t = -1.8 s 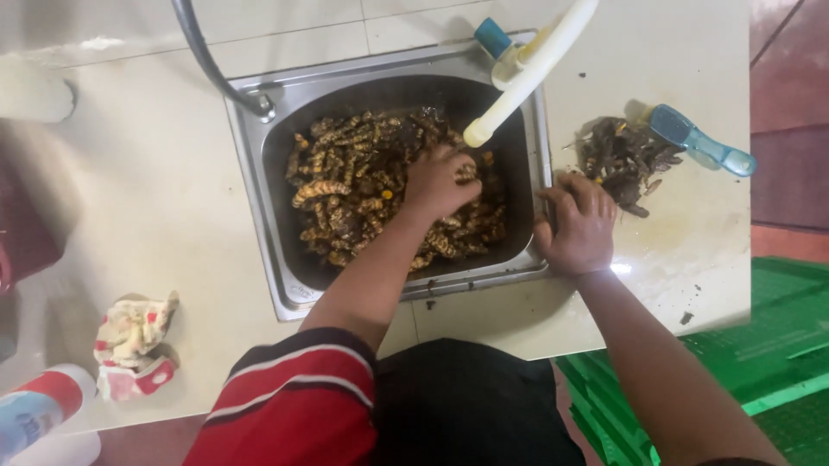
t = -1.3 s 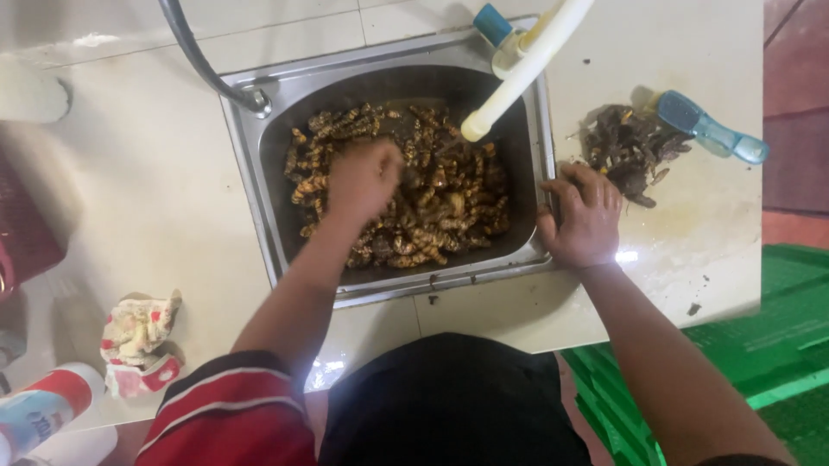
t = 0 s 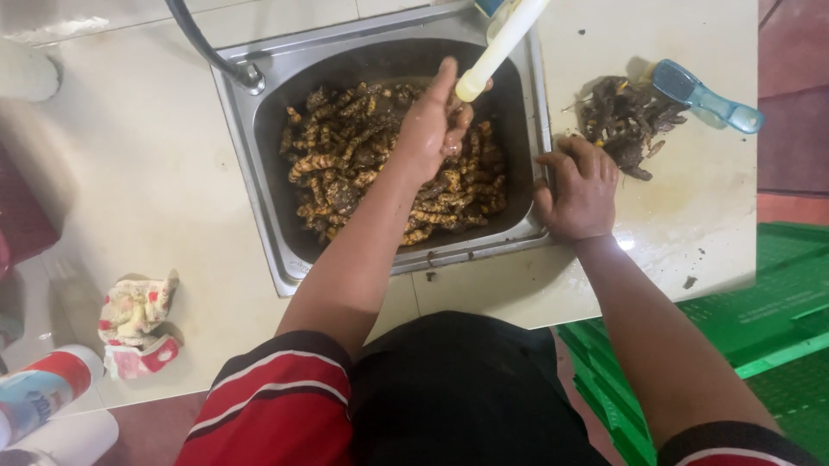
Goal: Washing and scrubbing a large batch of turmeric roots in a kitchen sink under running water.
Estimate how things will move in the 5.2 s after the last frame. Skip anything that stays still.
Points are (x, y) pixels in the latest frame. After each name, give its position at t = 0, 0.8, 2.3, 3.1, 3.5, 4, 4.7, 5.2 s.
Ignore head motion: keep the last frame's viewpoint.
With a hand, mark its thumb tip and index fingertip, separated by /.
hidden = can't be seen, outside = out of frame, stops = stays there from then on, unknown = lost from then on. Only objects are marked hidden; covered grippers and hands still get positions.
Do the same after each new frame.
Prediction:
turmeric root: (455, 116) (454, 120) (441, 106) hidden hidden hidden hidden hidden
left hand: (447, 63)/(493, 87) (458, 82)/(477, 80) (442, 104)/(458, 104) (423, 192)/(432, 168) (441, 121)/(438, 124) (467, 107)/(471, 94) (459, 121)/(458, 116) (445, 91)/(462, 99)

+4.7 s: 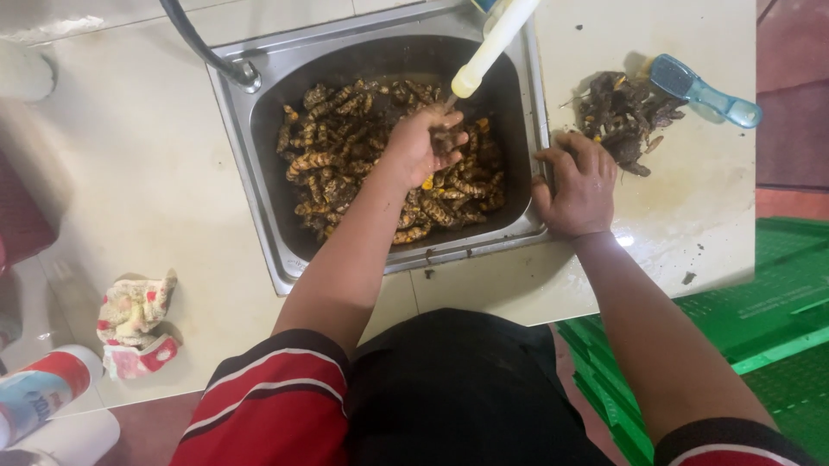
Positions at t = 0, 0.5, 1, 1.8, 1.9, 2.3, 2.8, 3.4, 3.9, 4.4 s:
muddy turmeric root: (442, 138) (445, 126) (446, 123) (447, 125) (450, 126) (456, 124) (450, 122) (455, 129) (453, 130) (448, 131)
left hand: (455, 118)/(454, 114) (440, 89)/(458, 96) (454, 119)/(457, 108) (445, 84)/(462, 109) (447, 85)/(463, 105) (459, 97)/(460, 92) (448, 79)/(466, 102) (461, 98)/(466, 99) (447, 98)/(467, 113) (446, 83)/(449, 128)

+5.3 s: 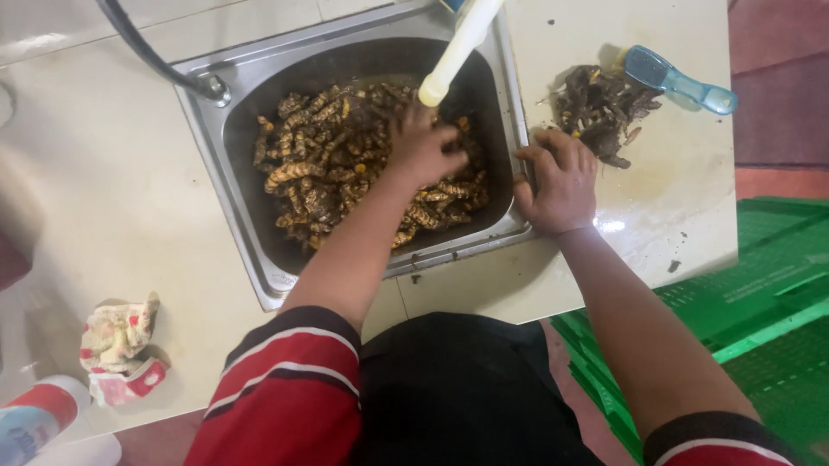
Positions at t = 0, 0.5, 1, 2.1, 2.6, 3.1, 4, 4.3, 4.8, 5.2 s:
small turmeric root: hidden hidden hidden (420, 103) (424, 100) (415, 84) (419, 99) hidden hidden hidden
long turmeric root: hidden hidden hidden hidden hidden hidden hidden hidden (342, 202) (319, 178)
left hand: (469, 160)/(457, 137) (388, 153)/(386, 141) (417, 148)/(414, 134) (433, 97)/(431, 72) (417, 66)/(436, 113) (424, 94)/(428, 68) (416, 92)/(436, 90) (405, 208)/(398, 178) (329, 216)/(328, 195) (309, 189)/(299, 180)

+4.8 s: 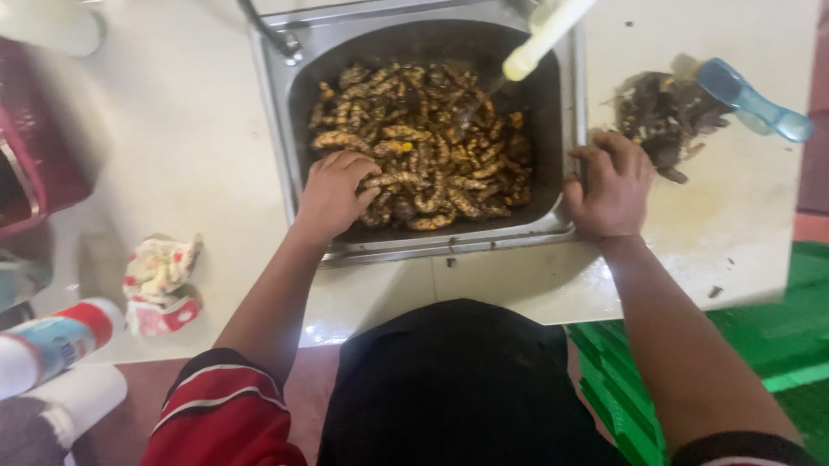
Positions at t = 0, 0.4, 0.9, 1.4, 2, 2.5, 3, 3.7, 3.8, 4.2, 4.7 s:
long turmeric root: (389, 180) (373, 152) (466, 79) (466, 79) (466, 79) hidden hidden hidden hidden hidden hidden
turmeric root: hidden hidden hidden hidden hidden (483, 109) (501, 107) (490, 107) (489, 105) (473, 76) (498, 99)
left hand: (376, 191)/(378, 171) (366, 159)/(356, 150) (430, 176)/(417, 143) (442, 165)/(424, 143) (460, 168)/(443, 155) (479, 79)/(497, 68) (507, 83)/(519, 84) (497, 75)/(486, 115) (496, 71)/(493, 104) (490, 94)/(503, 75) (510, 84)/(513, 59)

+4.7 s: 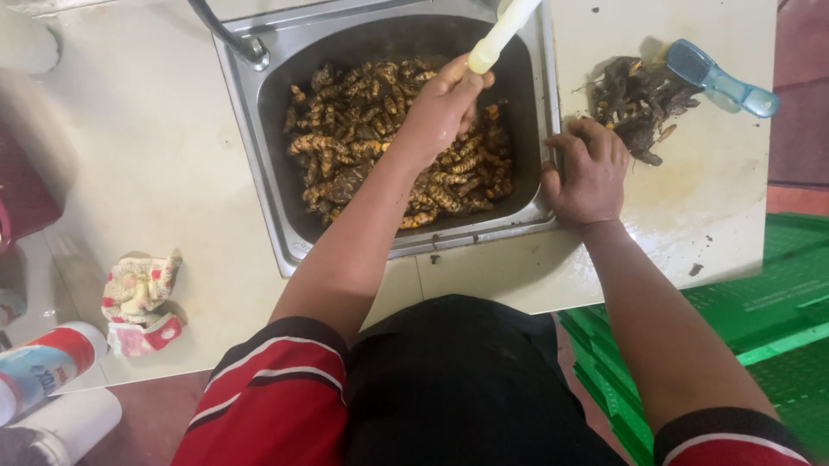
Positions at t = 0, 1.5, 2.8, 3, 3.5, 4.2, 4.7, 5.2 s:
turmeric root: hidden hidden (407, 108) (452, 119) (461, 103) (457, 110) (461, 96) (449, 82)
left hand: (478, 78)/(481, 52) (403, 105)/(374, 73) (419, 103)/(418, 105) (448, 92)/(457, 86) (469, 71)/(482, 96) (465, 84)/(466, 71) (458, 55)/(478, 91) (473, 81)/(474, 63)

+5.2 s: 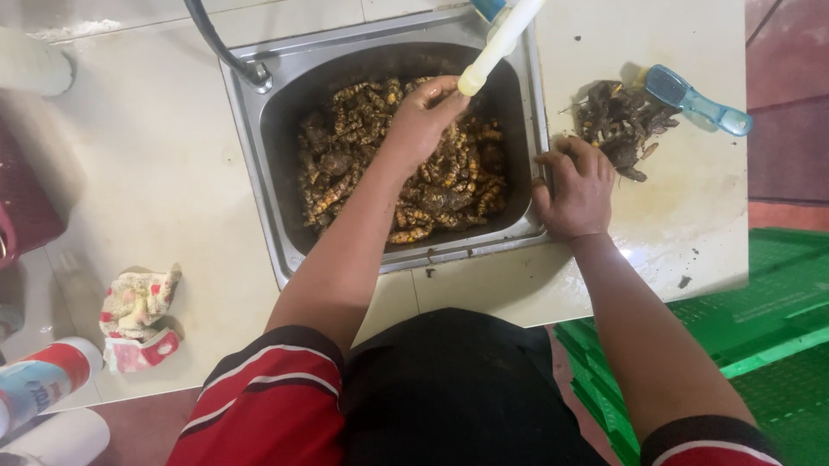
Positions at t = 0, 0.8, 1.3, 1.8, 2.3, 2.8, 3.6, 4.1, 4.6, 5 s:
branched turmeric root: hidden hidden (462, 114) (467, 112) (469, 114) (468, 127) (426, 145) (424, 155) stops
turmeric root piece: hidden hidden hidden hidden hidden hidden (501, 144) (479, 155) (482, 150) (483, 161)
left hand: (465, 103)/(466, 86) (455, 170)/(431, 156) (452, 126)/(444, 108) (453, 80)/(470, 94) (464, 96)/(465, 89) (452, 106)/(456, 116) (410, 128)/(410, 140) (414, 143)/(410, 154) stops
right hand: (540, 184)/(540, 161) (538, 183)/(543, 164) (536, 182)/(543, 161) (533, 167)/(535, 156) (471, 118)/(464, 143) (446, 145)/(463, 171) (491, 152)/(476, 140) (477, 161)/(476, 175) (486, 151)/(472, 171) (493, 153)/(472, 182)

